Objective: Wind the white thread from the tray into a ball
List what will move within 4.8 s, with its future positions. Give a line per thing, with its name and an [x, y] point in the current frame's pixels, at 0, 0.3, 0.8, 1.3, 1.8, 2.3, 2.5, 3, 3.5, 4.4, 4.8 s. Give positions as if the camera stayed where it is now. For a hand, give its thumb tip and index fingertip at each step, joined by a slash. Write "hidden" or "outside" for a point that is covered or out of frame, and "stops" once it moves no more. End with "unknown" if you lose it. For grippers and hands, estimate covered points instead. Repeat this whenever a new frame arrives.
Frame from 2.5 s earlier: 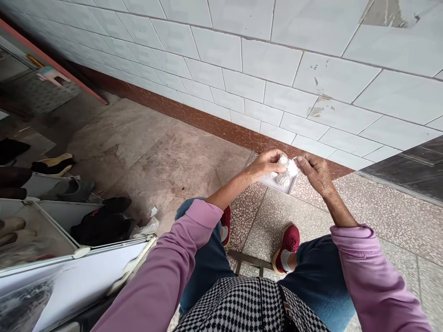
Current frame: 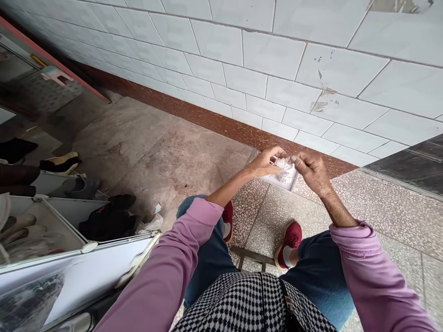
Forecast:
white thread ball: [285, 166] [286, 157] [286, 153] [276, 153] [290, 167] [277, 154] [284, 164] [281, 155] [290, 162] [278, 154] [289, 163]
left hand: [282, 172]/[285, 159] [287, 166]/[283, 151] [286, 160]/[287, 147] [283, 150]/[280, 151] [294, 161]/[289, 170] [283, 158]/[277, 149] [289, 168]/[285, 160] [284, 159]/[276, 149] [288, 164]/[288, 155] [281, 159]/[273, 148] [286, 165]/[287, 152]
right hand: [290, 158]/[292, 170] [289, 155]/[288, 162] [283, 160]/[280, 157] [281, 168]/[283, 176] [295, 153]/[300, 166] [280, 172]/[281, 180] [295, 156]/[298, 167] [283, 173]/[282, 181] [296, 159]/[298, 171] [277, 172]/[280, 182] [294, 157]/[299, 169]

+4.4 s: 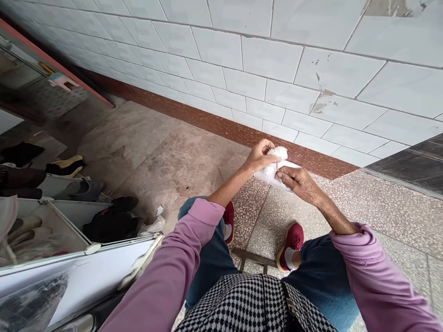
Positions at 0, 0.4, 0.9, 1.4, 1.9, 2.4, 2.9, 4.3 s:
white thread ball: [278, 155] [289, 163] [283, 163] [278, 154] [288, 171] [276, 151] [285, 158] [289, 164]
left hand: [281, 160]/[273, 149] [286, 165]/[287, 153] [285, 169]/[283, 157] [282, 159]/[273, 150] [282, 169]/[287, 163] [280, 158]/[275, 146] [285, 164]/[282, 150] [286, 168]/[287, 155]
right hand: [277, 173]/[280, 183] [294, 158]/[299, 170] [292, 157]/[294, 168] [279, 172]/[284, 182] [292, 158]/[297, 165] [278, 168]/[285, 178] [285, 161]/[290, 171] [293, 156]/[300, 168]

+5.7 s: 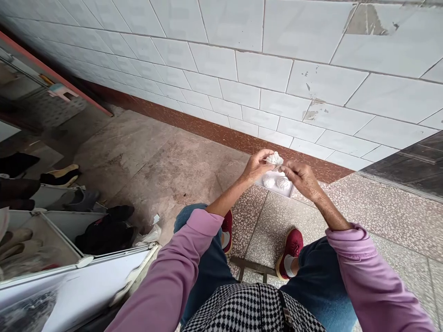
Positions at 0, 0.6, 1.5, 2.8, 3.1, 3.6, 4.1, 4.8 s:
white thread ball: [275, 160] [279, 161] [265, 171] [288, 168] [292, 171] [303, 176] [299, 174] [284, 170]
left hand: [276, 168]/[274, 155] [276, 164]/[281, 151] [267, 175]/[267, 169] [289, 175]/[285, 162] [298, 174]/[296, 171] [311, 178]/[304, 175] [307, 178]/[301, 169] [287, 176]/[284, 171]
right hand: [279, 168]/[284, 178] [283, 150]/[285, 156] [265, 162]/[264, 166] [290, 169]/[290, 175] [297, 169]/[295, 173] [299, 171]/[305, 174] unknown

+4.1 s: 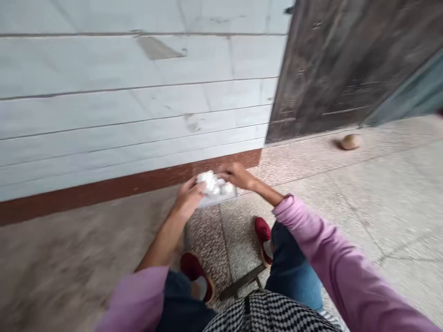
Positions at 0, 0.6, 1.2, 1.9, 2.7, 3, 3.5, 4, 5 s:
white thread ball: [207, 183] [196, 187] [182, 180] [184, 181] [193, 185] [175, 181] [190, 191] [180, 183] [192, 190]
left hand: [211, 183]/[209, 177] [203, 190]/[200, 186] [181, 180]/[182, 177] [181, 184]/[177, 178] [184, 190]/[184, 181] [178, 186]/[167, 182] [190, 196]/[190, 183] [182, 187]/[175, 184] [195, 192]/[198, 186]

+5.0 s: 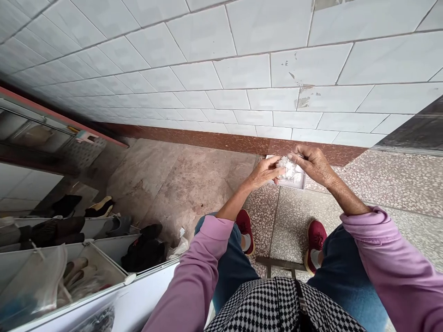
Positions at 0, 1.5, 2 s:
white thread ball: [286, 167] [291, 170] [270, 154]
left hand: [289, 170]/[288, 165] [286, 172]/[288, 165] [273, 158]/[263, 148]
right hand: [287, 154]/[298, 163] [289, 154]/[301, 162] [277, 170]/[281, 178]

